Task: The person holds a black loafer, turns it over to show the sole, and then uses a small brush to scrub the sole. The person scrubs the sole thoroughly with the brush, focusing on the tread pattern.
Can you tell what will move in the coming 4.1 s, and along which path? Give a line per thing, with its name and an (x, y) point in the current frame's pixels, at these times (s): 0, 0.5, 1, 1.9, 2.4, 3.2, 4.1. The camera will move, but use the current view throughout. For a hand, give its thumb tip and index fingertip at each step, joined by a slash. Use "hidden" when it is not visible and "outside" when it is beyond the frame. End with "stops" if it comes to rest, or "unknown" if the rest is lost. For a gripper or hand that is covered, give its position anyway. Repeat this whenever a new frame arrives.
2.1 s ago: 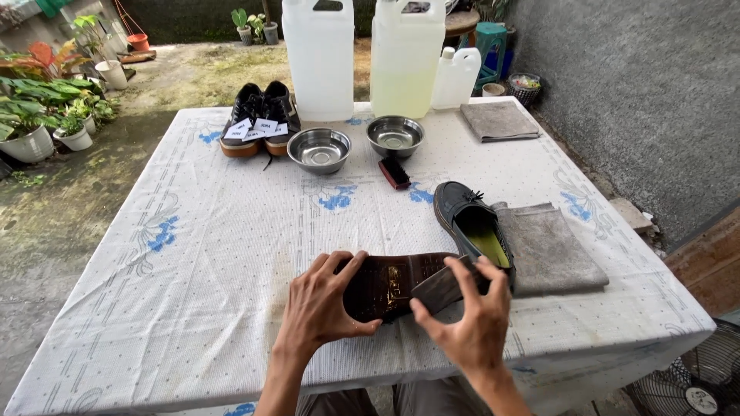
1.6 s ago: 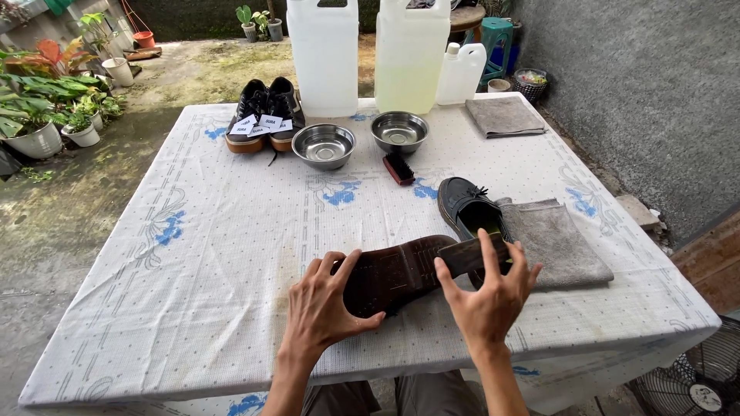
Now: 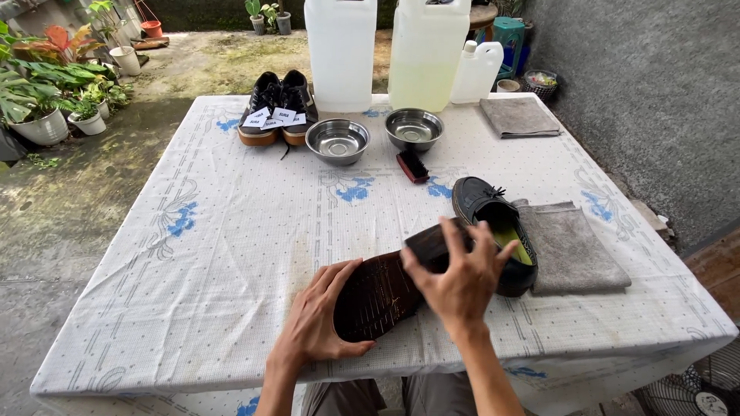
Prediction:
black loafer with brown sole: (393, 289) (392, 289) (394, 290) (396, 288) (400, 283) (406, 277) (404, 272)
dark wooden scrub brush: (438, 242) (441, 234) (447, 229) (436, 253) (473, 249) (441, 271) (467, 215)
right hand: (403, 251)/(440, 220) (405, 242)/(444, 210) (411, 236)/(449, 207) (406, 265)/(440, 226) (444, 257)/(480, 222) (413, 290)/(446, 246) (437, 222)/(467, 198)

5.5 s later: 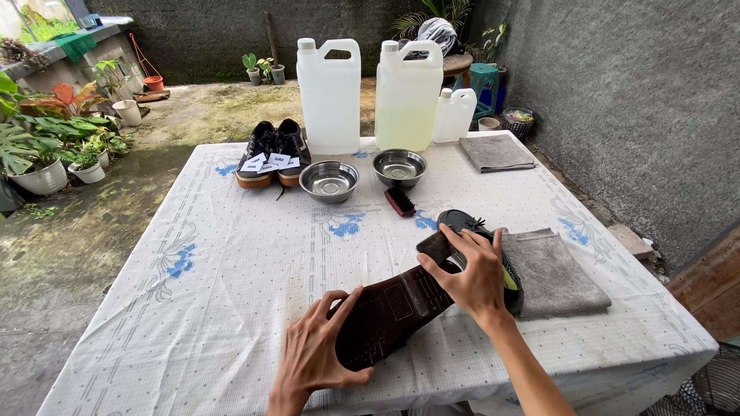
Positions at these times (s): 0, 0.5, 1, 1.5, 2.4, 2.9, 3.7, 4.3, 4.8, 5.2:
black loafer with brown sole: (393, 312) (364, 293) (360, 299) (361, 301) (365, 298) (363, 294) (364, 290) (374, 293) (371, 296) (380, 294)
dark wooden scrub brush: (443, 243) (412, 261) (401, 256) (413, 238) (400, 272) (425, 265) (394, 274) (432, 252) (381, 273) (367, 276)
left hand: (381, 373)/(357, 284) (347, 350)/(328, 271) (351, 352)/(328, 274) (351, 355)/(331, 276) (349, 354)/(332, 274) (351, 346)/(329, 271) (351, 341)/(329, 268) (358, 349)/(336, 262) (361, 350)/(336, 257) (362, 346)/(341, 251)
right hand: (420, 260)/(440, 228) (394, 278)/(416, 237) (376, 270)/(402, 233) (389, 250)/(415, 218) (380, 293)/(401, 248) (403, 276)/(434, 241) (374, 297)/(398, 253) (410, 259)/(440, 231) (358, 295)/(381, 248) (348, 304)/(366, 252)

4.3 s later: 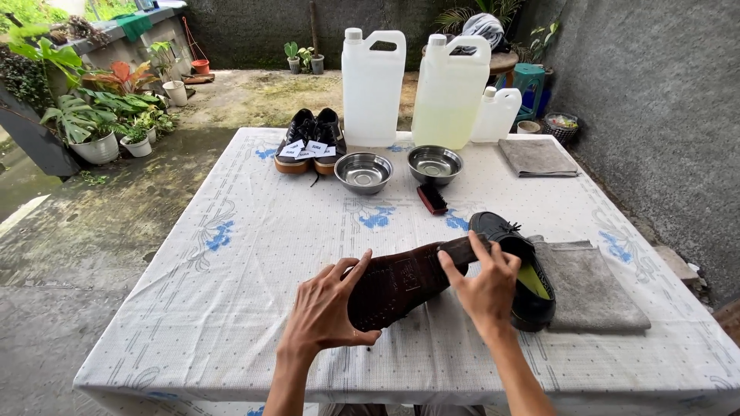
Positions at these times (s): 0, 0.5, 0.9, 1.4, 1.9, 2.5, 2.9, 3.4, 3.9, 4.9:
black loafer with brown sole: (402, 284) (399, 287) (409, 285) (407, 283) (416, 286) (400, 286) (387, 285) (395, 264) (419, 257) (455, 248)
dark wooden scrub brush: (464, 251) (411, 266) (397, 267) (412, 261) (403, 281) (444, 259) (447, 257) (461, 263) (477, 298) (481, 206)
left hand: (382, 337)/(368, 250) (384, 338)/(368, 246) (386, 335)/(374, 240) (389, 332)/(371, 238) (394, 331)/(378, 243) (370, 333)/(366, 255) (349, 336)/(326, 263) (367, 301)/(363, 239) (387, 272)/(406, 210) (433, 265)/(465, 189)
right hand: (441, 256)/(473, 231) (386, 285)/(413, 241) (376, 292)/(398, 244) (389, 280)/(417, 236) (379, 300)/(408, 256) (423, 277)/(445, 239) (427, 276)/(447, 238) (444, 275)/(467, 242) (454, 311)/(484, 277) (452, 218)/(494, 187)

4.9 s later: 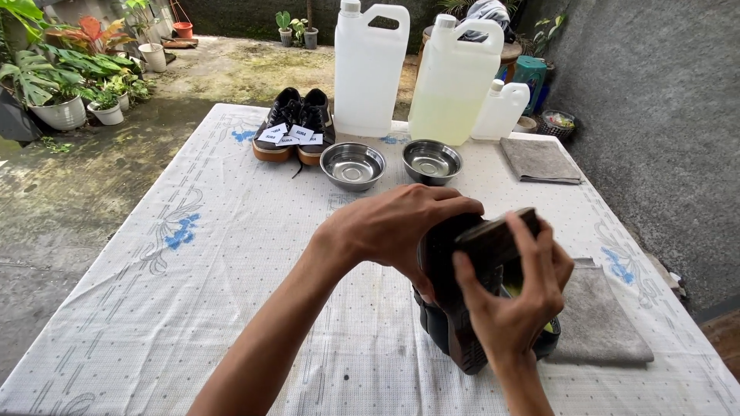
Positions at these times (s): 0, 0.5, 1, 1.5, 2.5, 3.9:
black loafer with brown sole: (460, 289) (461, 299) (457, 298) (453, 300) (456, 304) (451, 301)
dark wooden scrub brush: (497, 240) (471, 270) (479, 258) (484, 257) (462, 273) (485, 241)
left hand: (432, 306)/(478, 217) (438, 297)/(490, 220) (428, 308)/(467, 220) (428, 314)/(466, 220) (423, 303)/(466, 223) (423, 328)/(464, 215)
right hand: (459, 252)/(515, 219) (435, 289)/(487, 243) (441, 267)/(497, 227) (450, 264)/(497, 227) (427, 285)/(472, 240) (446, 252)/(501, 216)

